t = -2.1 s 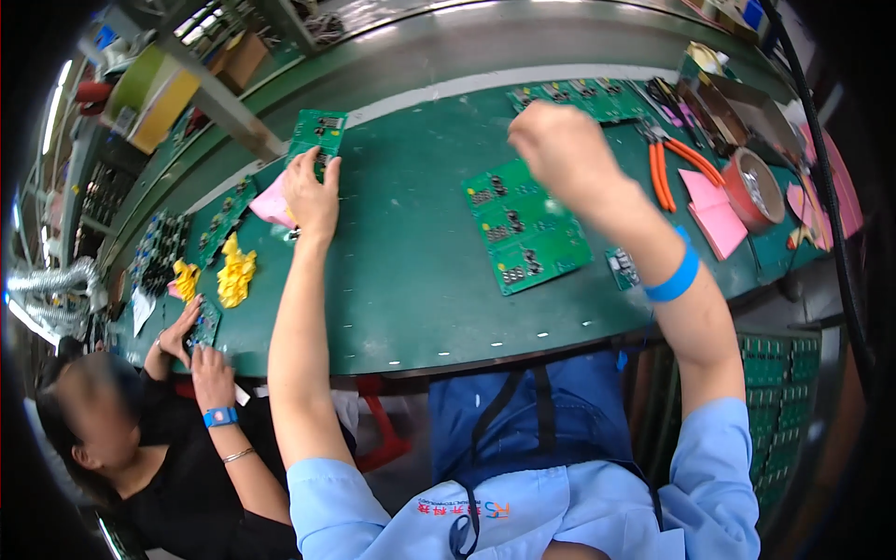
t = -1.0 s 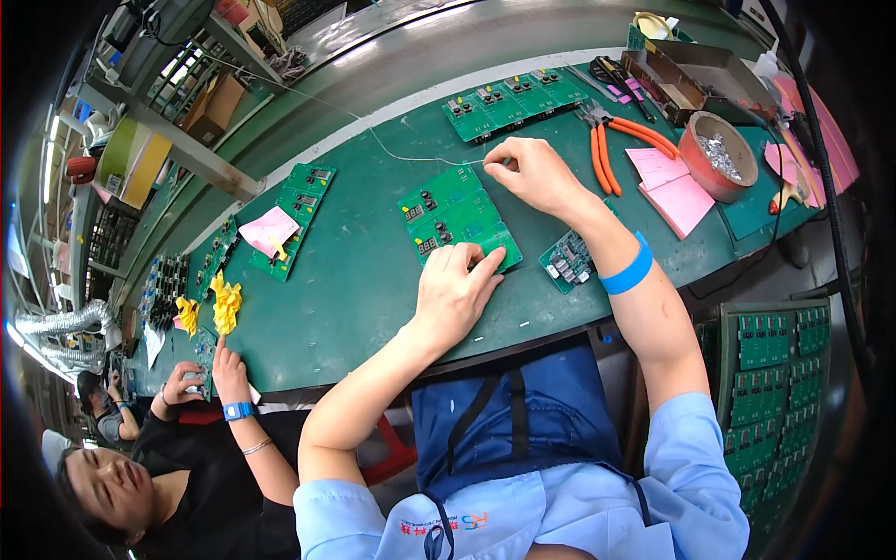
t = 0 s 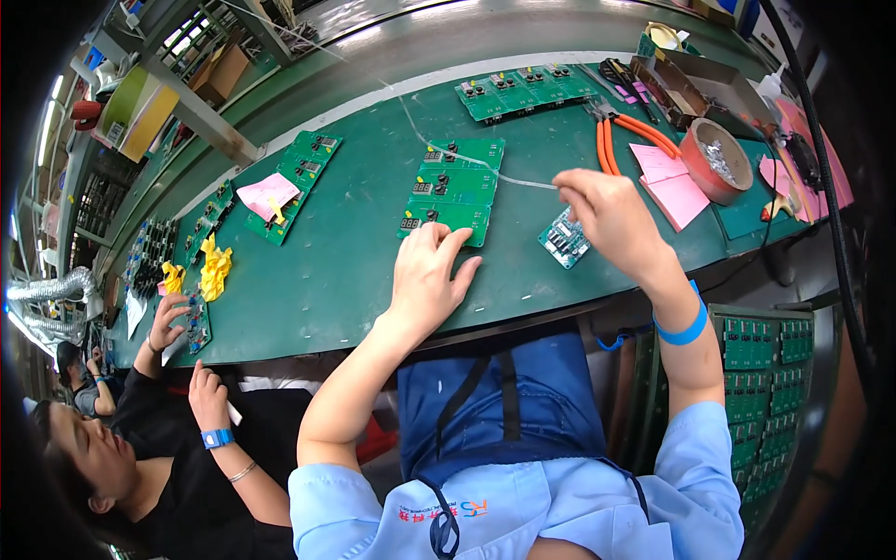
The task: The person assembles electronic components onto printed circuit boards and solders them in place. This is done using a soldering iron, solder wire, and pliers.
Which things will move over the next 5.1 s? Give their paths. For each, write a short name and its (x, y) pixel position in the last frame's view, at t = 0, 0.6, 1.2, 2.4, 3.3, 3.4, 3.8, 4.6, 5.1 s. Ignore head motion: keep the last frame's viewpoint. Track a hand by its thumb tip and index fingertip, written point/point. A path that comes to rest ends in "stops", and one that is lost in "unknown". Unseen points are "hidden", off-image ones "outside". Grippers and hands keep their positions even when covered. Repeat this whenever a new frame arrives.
green circuit board panel with three displays: (454, 189) (460, 189) (448, 189) (433, 238) (432, 230) (423, 242) stops
solder wire: (427, 144) (342, 237) (327, 188) (311, 179) (348, 153) (347, 154) (354, 156) (353, 161) (346, 173)
soldering iron: (781, 144) (781, 144) (781, 144) (781, 144) (781, 144) (781, 144) (781, 144) (757, 114) (602, 99)
left hand: (471, 265)/(466, 234) (478, 298)/(480, 290) (442, 141)/(438, 140) (389, 178)/(387, 173) (441, 206)/(429, 193) (437, 205)/(426, 193) (436, 201)/(426, 193) (426, 197)/(419, 190) (426, 205)/(420, 202)
right hand: (569, 195)/(563, 185) (542, 307)/(533, 291) (485, 236)/(476, 251) (496, 194)/(507, 212) (488, 182)/(494, 192) (521, 152)/(517, 153) (761, 136)/(747, 134) (776, 130)/(762, 122) (650, 121)/(637, 113)

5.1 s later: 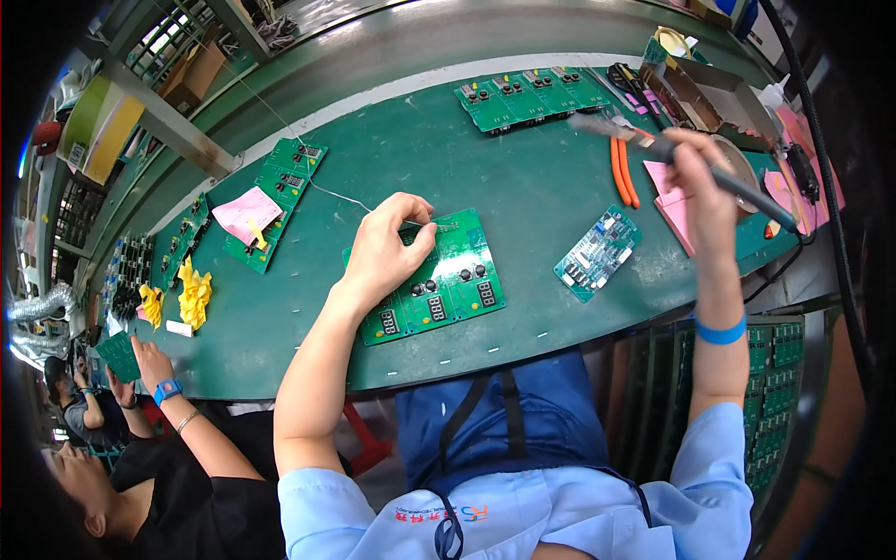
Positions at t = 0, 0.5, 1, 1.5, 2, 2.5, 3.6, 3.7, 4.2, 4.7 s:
green circuit board panel with three displays: (428, 277) (428, 277) (428, 277) (428, 277) (428, 277) (428, 277) (428, 277) (421, 278) (414, 245) (443, 210)
soldering iron: (686, 161) (577, 233) (573, 231) (595, 227) (684, 187) (781, 135) (784, 158) stops
left hand: (428, 228)/(421, 224) (431, 227)/(424, 223) (431, 227)/(426, 222) (426, 223)/(420, 215) (400, 199)/(399, 182) (378, 200)/(378, 198) (360, 232)/(352, 238) (376, 251)/(366, 250) (363, 209)/(366, 201) (382, 188)/(381, 178)
right hand: (682, 149)/(668, 137) (526, 229)/(530, 225) (521, 230)/(527, 223) (540, 218)/(544, 215) (658, 164)/(674, 156) (793, 134)/(775, 128) (556, 209)/(536, 168) (513, 237)/(503, 186) (491, 217)/(489, 186) (510, 174)/(496, 142)

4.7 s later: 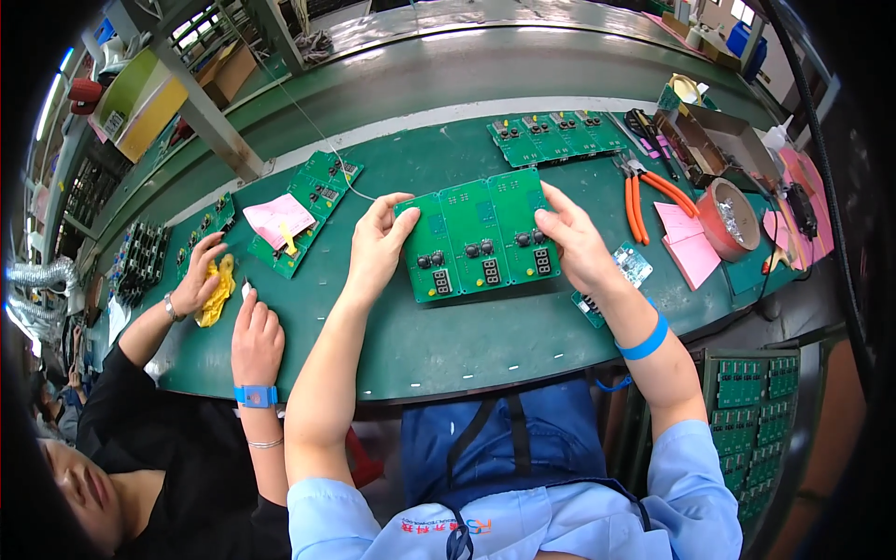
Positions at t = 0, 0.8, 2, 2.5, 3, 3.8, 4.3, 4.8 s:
green circuit board panel with three displays: (477, 235) (456, 221) (494, 200) (494, 195) (494, 199) (497, 195) (497, 190) (489, 190)
left hand: (417, 210)/(414, 201) (438, 224)/(431, 185) (443, 229)/(447, 206) (450, 234)/(446, 201) (460, 238)/(450, 198) (455, 249)/(451, 195) (443, 230)/(445, 199) (443, 229)/(439, 205)
right hand: (538, 207)/(525, 177) (466, 209)/(460, 164) (559, 170)/(547, 152) (560, 171)/(547, 150) unknown

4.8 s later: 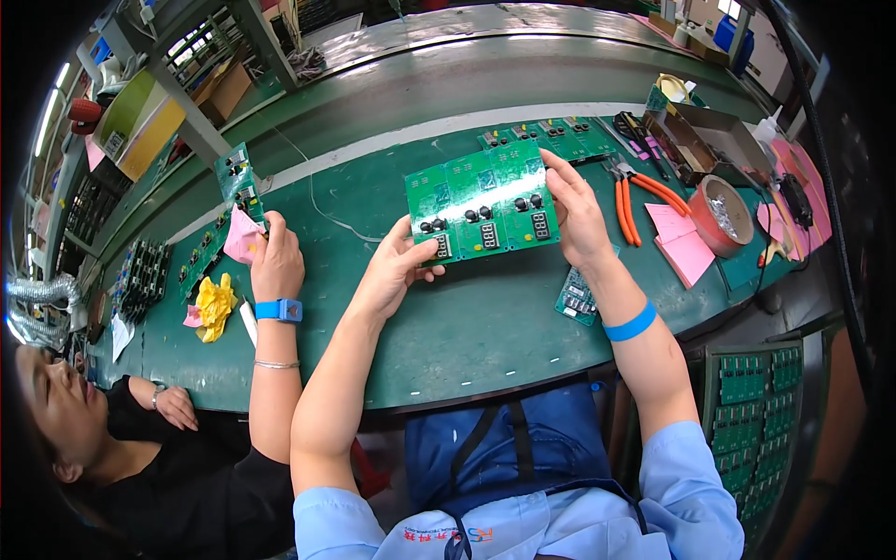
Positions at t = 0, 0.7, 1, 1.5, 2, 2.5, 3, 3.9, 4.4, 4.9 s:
green circuit board panel with three displays: (482, 202) (481, 206) (482, 206) (481, 206) (481, 208) (479, 212) (478, 211) (472, 208) (488, 215) (492, 219)
left hand: (438, 241)/(434, 218) (433, 241)/(434, 223) (433, 241)/(436, 224) (432, 240)/(435, 225) (434, 240)/(436, 225) (431, 243)/(438, 230) (433, 241)/(438, 231) (414, 230)/(431, 222) (458, 257)/(485, 251) (479, 276)/(496, 246)
right hand: (550, 168)/(534, 152) (547, 173)/(528, 161) (548, 171)/(527, 159) (546, 170)/(528, 160) (544, 172)/(528, 159) (539, 177)/(524, 163) (538, 179)/(522, 162) (547, 172)/(518, 175) (545, 180)/(529, 178) (537, 190)/(519, 196)

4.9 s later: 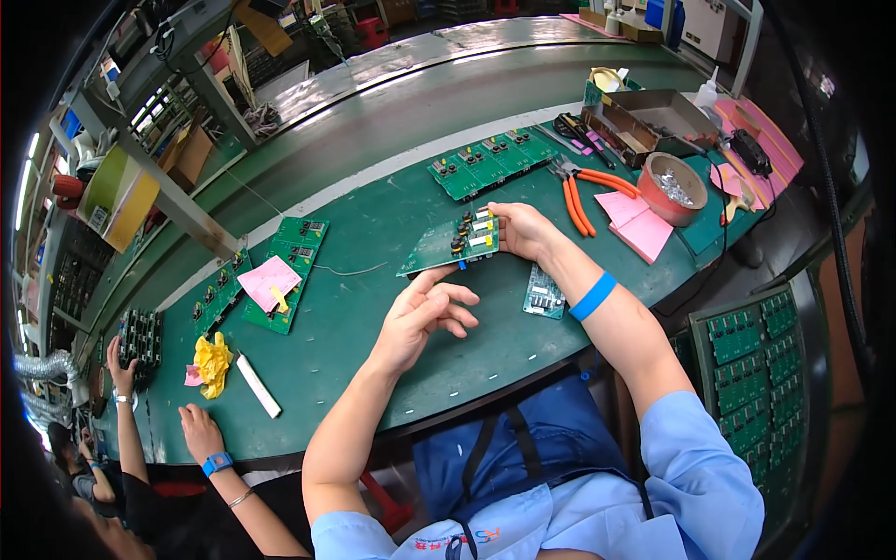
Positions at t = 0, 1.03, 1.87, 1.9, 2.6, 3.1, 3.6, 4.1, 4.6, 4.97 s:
green circuit board panel with three displays: (454, 241) (468, 192) (426, 272) (426, 273) (426, 272) (428, 275) (431, 278) (443, 284) stops
left hand: (444, 293)/(457, 263) (392, 259)/(457, 279) (400, 268)/(393, 237) (403, 269)/(395, 237) (414, 278)/(389, 237) (404, 273)/(388, 238) (394, 268)/(398, 246) (405, 269)/(414, 253) (396, 271)/(409, 255) (406, 280)/(407, 251)
right hand: (490, 205)/(474, 214) (530, 182)/(521, 163) (460, 255)/(443, 246) (461, 257)/(443, 247) (462, 258)/(441, 251) (459, 257)/(444, 256) (459, 250)/(445, 260) (467, 230)/(451, 247) stops

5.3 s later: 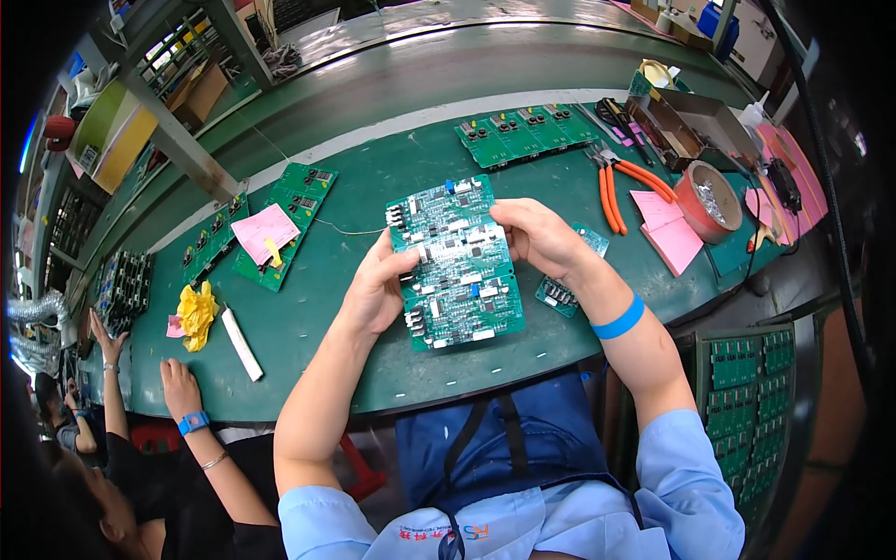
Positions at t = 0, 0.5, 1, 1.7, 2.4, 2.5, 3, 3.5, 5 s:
green circuit board panel with three displays: (455, 262) (456, 262) (457, 261) (458, 261) (443, 248) stops
left hand: (419, 252)/(423, 217) (422, 252)/(426, 217) (426, 253)/(426, 216) (426, 250)/(427, 216) (400, 235)/(404, 211) (401, 236)/(404, 211) unknown

